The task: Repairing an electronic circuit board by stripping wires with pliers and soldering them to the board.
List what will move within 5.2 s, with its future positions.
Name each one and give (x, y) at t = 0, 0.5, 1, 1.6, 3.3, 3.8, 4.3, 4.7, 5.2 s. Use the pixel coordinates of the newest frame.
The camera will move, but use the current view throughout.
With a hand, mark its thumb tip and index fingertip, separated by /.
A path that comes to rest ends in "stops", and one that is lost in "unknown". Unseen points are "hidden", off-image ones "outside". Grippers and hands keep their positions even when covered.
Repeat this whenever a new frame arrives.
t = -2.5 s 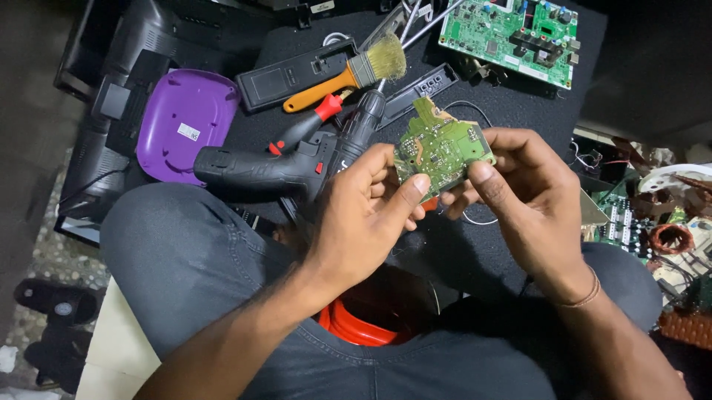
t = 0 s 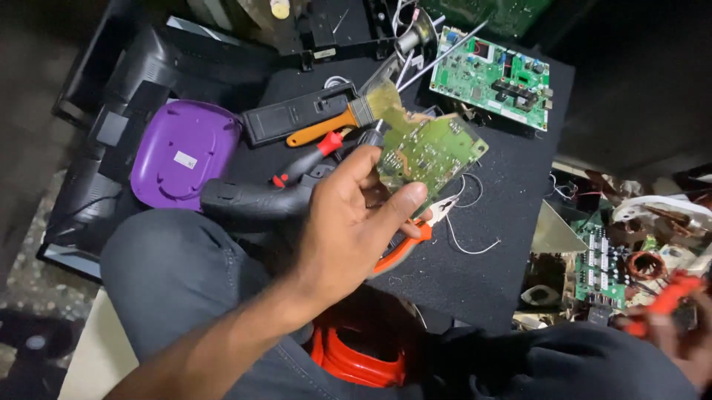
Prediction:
small broken green circuit board: (428, 152) (448, 146) (449, 157) (459, 158) (459, 161) (457, 157) (449, 151) (454, 153) (458, 159)
orange-handled soldering iron: (671, 296) (670, 299) (668, 304) (634, 272) (579, 273) (580, 267) (584, 273) (576, 272) (576, 270)
left hand: (423, 189)/(415, 184) (441, 190)/(439, 168) (431, 192)/(407, 206) (439, 200)/(413, 220) (439, 201)/(424, 214) (439, 199)/(420, 216) (430, 190)/(407, 212) (433, 195)/(417, 204) (436, 197)/(413, 214)

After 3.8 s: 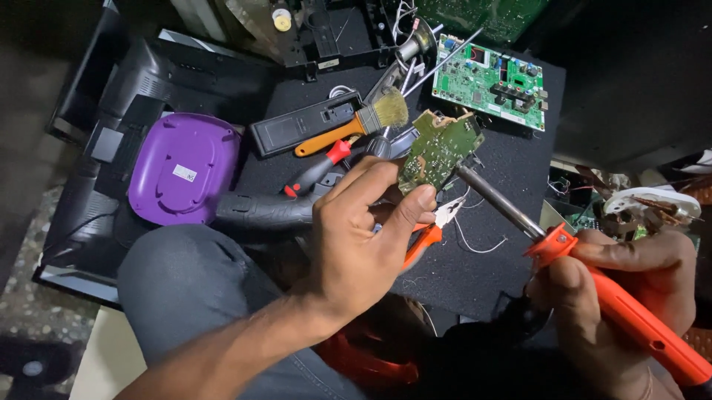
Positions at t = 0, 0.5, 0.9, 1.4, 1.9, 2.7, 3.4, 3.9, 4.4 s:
orange-handled soldering iron: (564, 252) (568, 259) (561, 259) (560, 256) (565, 256) (566, 249) (544, 255) (526, 261) (548, 259)
left hand: (426, 191)/(409, 210) (417, 184)/(396, 206) (420, 188)/(405, 199) (423, 189)/(402, 208) (426, 193)/(404, 212) (416, 182)/(398, 204) (416, 186)/(401, 202) (414, 179)/(393, 198) (413, 178)/(386, 203)
right hand: (589, 259)/(601, 265) (617, 268)/(628, 259) (603, 270)/(632, 279) (610, 269)/(637, 275) (611, 258)/(632, 267) (616, 258)/(633, 262) (536, 266)/(597, 286) (539, 268)/(555, 296) (557, 270)/(592, 277)

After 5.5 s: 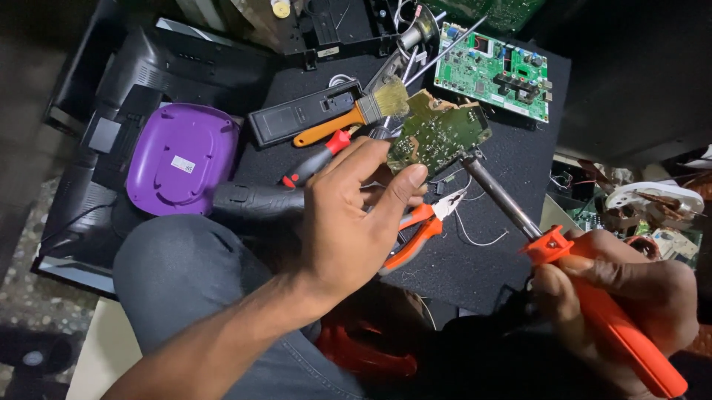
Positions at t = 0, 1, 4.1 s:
orange-handled soldering iron: (554, 252) (539, 262) (553, 247)
right hand: (580, 263)/(563, 263) (524, 274)/(561, 291) (620, 256)/(623, 276)

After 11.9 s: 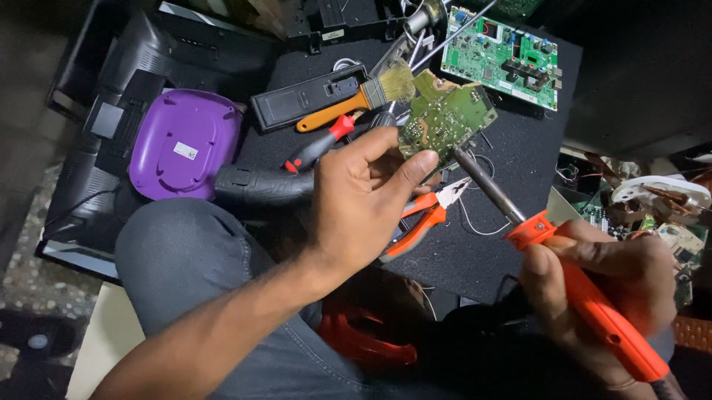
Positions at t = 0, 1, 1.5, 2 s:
orange-handled soldering iron: (538, 238) (590, 227) (562, 230) (560, 233)
left hand: (433, 158)/(388, 190) (433, 157)/(403, 176) (440, 161)/(407, 182) (442, 162)/(430, 172)
right hand: (545, 246)/(622, 247) (616, 236)/(589, 270) (603, 238)/(637, 253) (620, 238)/(603, 238)

